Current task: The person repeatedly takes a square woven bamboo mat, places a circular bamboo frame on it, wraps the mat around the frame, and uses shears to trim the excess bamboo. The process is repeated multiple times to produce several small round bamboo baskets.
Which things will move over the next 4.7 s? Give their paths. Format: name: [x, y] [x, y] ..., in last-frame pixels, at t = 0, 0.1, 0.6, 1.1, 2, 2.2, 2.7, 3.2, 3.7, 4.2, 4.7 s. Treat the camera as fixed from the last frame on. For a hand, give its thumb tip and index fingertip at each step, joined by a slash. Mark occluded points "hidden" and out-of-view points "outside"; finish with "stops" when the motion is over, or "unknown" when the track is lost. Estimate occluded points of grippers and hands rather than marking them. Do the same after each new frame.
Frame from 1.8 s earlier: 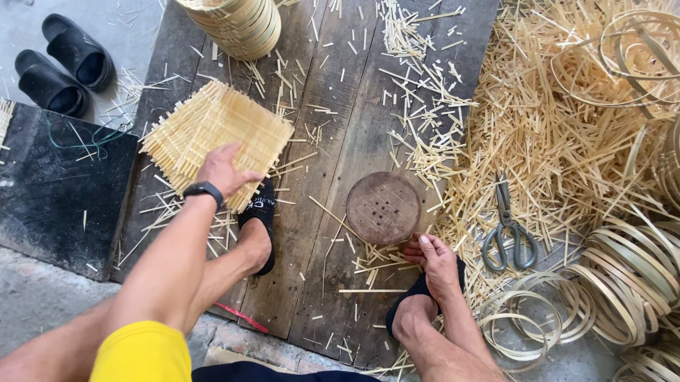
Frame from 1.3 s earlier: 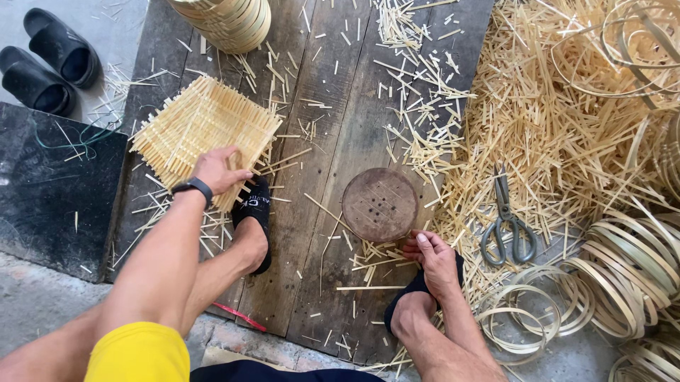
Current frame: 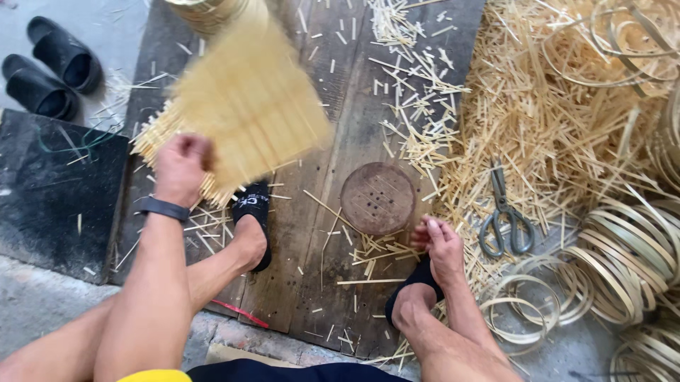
square woven bamboo mat: [253, 101] [322, 153] [375, 202] [371, 196] [402, 202] stops
small bamboo hoop: [518, 310] [518, 310] [518, 310] [518, 310] [505, 302] [484, 301] [454, 226] [429, 241] [426, 214] [420, 216] [405, 195]
left hand: [204, 140]/[206, 146] [268, 165]/[267, 166] [339, 196]/[325, 176] [340, 193]/[320, 169] [461, 176]/[461, 182] [477, 166]/[465, 242] [410, 165]/[435, 191] [416, 186]/[403, 208] [379, 172]/[385, 194] [390, 166]/[380, 189] [367, 162]/[381, 169]
right hand: [433, 222]/[422, 217] [446, 216]/[428, 207] [411, 209]/[416, 203] [455, 225]/[467, 217] [532, 264]/[541, 254] [490, 243]/[493, 233] [493, 206]/[489, 196] [500, 206]/[491, 239] [512, 213]/[481, 226] [500, 196]/[492, 232] [453, 202]/[454, 197]

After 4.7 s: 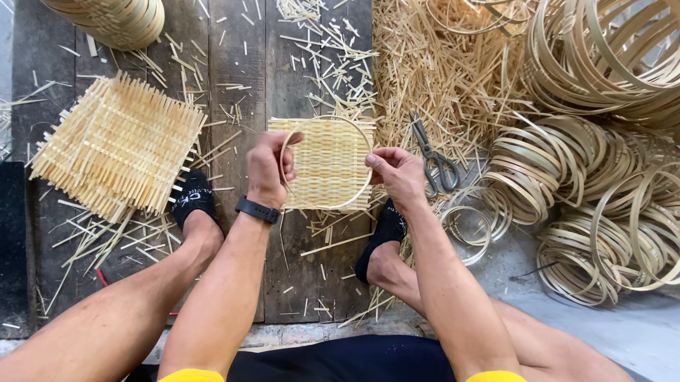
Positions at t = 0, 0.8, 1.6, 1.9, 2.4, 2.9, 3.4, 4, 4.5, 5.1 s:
square woven bamboo mat: [322, 163] [322, 163] [322, 163] [322, 163] [323, 141] [315, 144] [315, 144] [349, 158] [314, 152] [335, 124]
small bamboo hoop: [326, 162] [314, 166] [320, 168] [321, 175] [326, 166] [318, 171] [313, 168] [333, 157] [299, 173] [318, 154]
round wooden mold with handle: hidden hidden hidden hidden hidden hidden hidden [333, 155] [303, 169] [321, 150]
metal shears: [432, 159] [432, 159] [432, 159] [432, 159] [432, 159] [432, 159] [432, 159] [432, 159] [412, 162] [407, 162]
left hand: [281, 135]/[296, 140] [281, 158]/[275, 154] [284, 162]/[279, 158] [286, 167]/[280, 163] [313, 129]/[315, 126] [311, 123]/[310, 130] [307, 121]/[300, 133] [317, 174]/[317, 159] [322, 184]/[281, 148] [332, 166]/[305, 123]
right hand: [369, 157]/[370, 153] [349, 159]/[353, 157] [355, 164]/[358, 161] [350, 167]/[355, 163] [299, 184]/[297, 150] [317, 126]/[315, 123] [333, 104]/[325, 115] [476, 171]/[476, 173] [415, 192]/[427, 179] [375, 171]/[379, 176]

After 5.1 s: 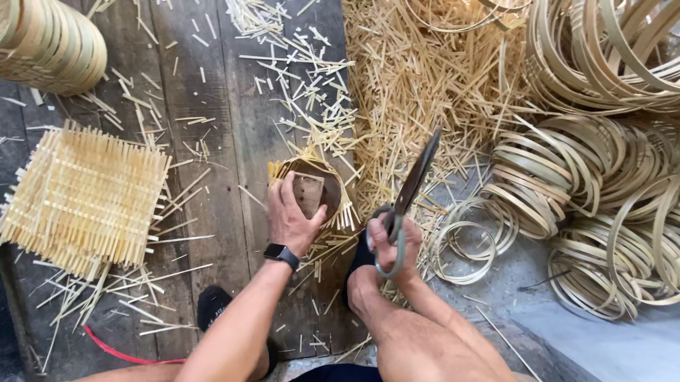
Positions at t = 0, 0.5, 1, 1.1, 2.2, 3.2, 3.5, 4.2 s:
square woven bamboo mat: [311, 189] [311, 192] [325, 200] [325, 201] [323, 197] stops
small bamboo hoop: [309, 192] [310, 194] [324, 202] [325, 202] [323, 200] [320, 202] [320, 200] [315, 198]
round wooden mold with handle: [309, 193] [310, 195] [327, 202] [327, 201] [326, 202] [322, 203] [321, 202] [316, 198]
metal shears: [402, 207] [383, 211] [378, 191] [377, 192] [380, 186] [368, 187] [369, 185] [376, 186]
left hand: [324, 207]/[288, 169] [326, 208]/[287, 175] [333, 222]/[318, 173] [333, 221]/[321, 172] [334, 224]/[321, 175] [331, 221]/[313, 177] [325, 231]/[329, 182] [336, 223]/[333, 188]
right hand: [366, 224]/[372, 225] [382, 226]/[404, 213] [389, 205]/[403, 192] [390, 202]/[401, 192] [389, 197]/[405, 186] [381, 199]/[394, 187] [384, 200]/[397, 184] [392, 191]/[403, 185]

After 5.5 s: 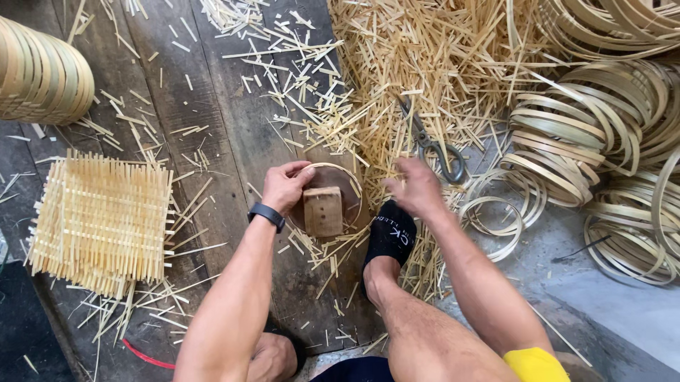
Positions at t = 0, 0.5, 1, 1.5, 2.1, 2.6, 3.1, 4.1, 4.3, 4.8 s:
square woven bamboo mat: [326, 196] [334, 199] [329, 201] [325, 192] [310, 181] [330, 186] [333, 176] [281, 208] [190, 64] hidden
small bamboo hoop: [326, 196] [334, 199] [329, 201] [325, 192] [312, 180] [332, 184] [334, 175] [281, 208] [190, 64] hidden
round wooden mold with handle: [325, 204] [332, 211] [329, 203] [324, 191] [319, 190] [338, 195] [340, 188] [379, 201] [382, 205] [310, 211]
left hand: [313, 170]/[310, 163] [324, 171]/[323, 164] [302, 201]/[293, 195] [313, 215]/[319, 208] [297, 211]/[292, 192] [319, 192]/[316, 178] [318, 174]/[316, 167] [245, 207]/[242, 207] [167, 135]/[168, 134] [281, 207]/[287, 202]
right hand: [387, 186]/[396, 167] [355, 186]/[358, 181] [358, 198]/[367, 193] [355, 207]/[354, 207] [357, 196]/[362, 182] [327, 214]/[352, 190] [326, 202]/[354, 184] [388, 208]/[379, 198] [393, 213]/[383, 203] [348, 203]/[329, 198]

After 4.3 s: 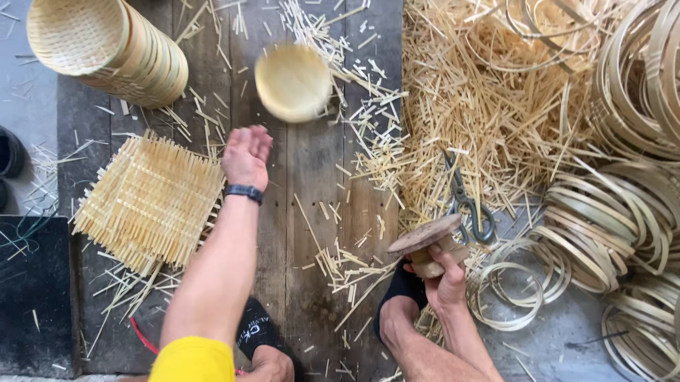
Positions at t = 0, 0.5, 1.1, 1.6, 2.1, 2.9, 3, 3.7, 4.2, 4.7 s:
square woven bamboo mat: [160, 202] [160, 202] [153, 189] [151, 141] [345, 215] [335, 215] [335, 216] [358, 218] stops
small bamboo hoop: [506, 296] [506, 296] [506, 296] [506, 296] [506, 296] [506, 296] [506, 296] [506, 296] [527, 285] [549, 295]
round wooden mold with handle: [427, 240] [357, 230] [337, 220] [337, 220] hidden hidden hidden hidden hidden hidden
left hand: [255, 135]/[255, 134] [330, 221]/[334, 218] [189, 223]/[170, 203] [136, 200]/[136, 186] [322, 243]/[304, 218] [305, 222]/[296, 209] [306, 220]/[297, 208] [283, 213]/[246, 192] [279, 199]/[254, 181] [353, 229]/[337, 199]
right hand: [437, 249]/[427, 238] [399, 230]/[379, 223] [385, 232]/[377, 231] [396, 223]/[382, 223] [377, 224]/[379, 213] [373, 223]/[378, 216] [373, 223]/[379, 216] [503, 262]/[517, 261] [515, 287]/[519, 281] [559, 309]/[558, 302]

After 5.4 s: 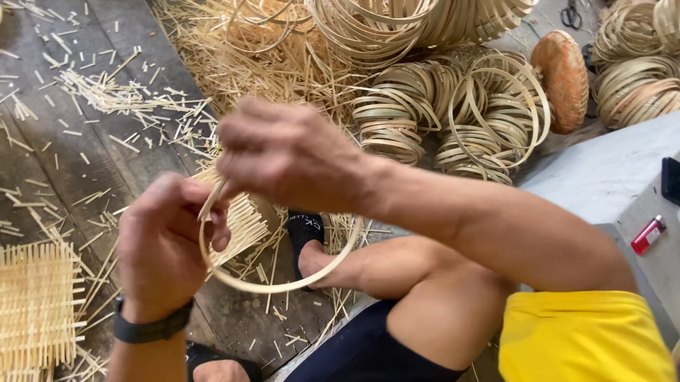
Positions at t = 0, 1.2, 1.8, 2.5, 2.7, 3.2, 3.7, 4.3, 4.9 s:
square woven bamboo mat: [234, 218] [234, 218] [234, 218] [234, 218] [234, 218] [234, 218] [234, 218] [234, 218] [207, 209]
small bamboo hoop: [282, 225] [223, 228] [224, 214] [219, 226] [224, 228] [223, 225] [221, 226] [227, 225] [235, 216]
left hand: [156, 172]/[202, 192] [140, 207]/[148, 225] [139, 219]/[152, 241] [169, 240]/[164, 238] [178, 244]/[172, 239] [178, 239]/[172, 239] [179, 241]/[171, 237] [183, 243]/[174, 241] [190, 196]/[191, 191]
right hand: [216, 178]/[225, 166] [227, 173]/[242, 199] [242, 163]/[256, 188] [235, 205]/[238, 200] [234, 204]/[236, 199] [236, 202]/[239, 195] [236, 204]/[238, 197] [235, 201]/[237, 197] [219, 255]/[189, 214]

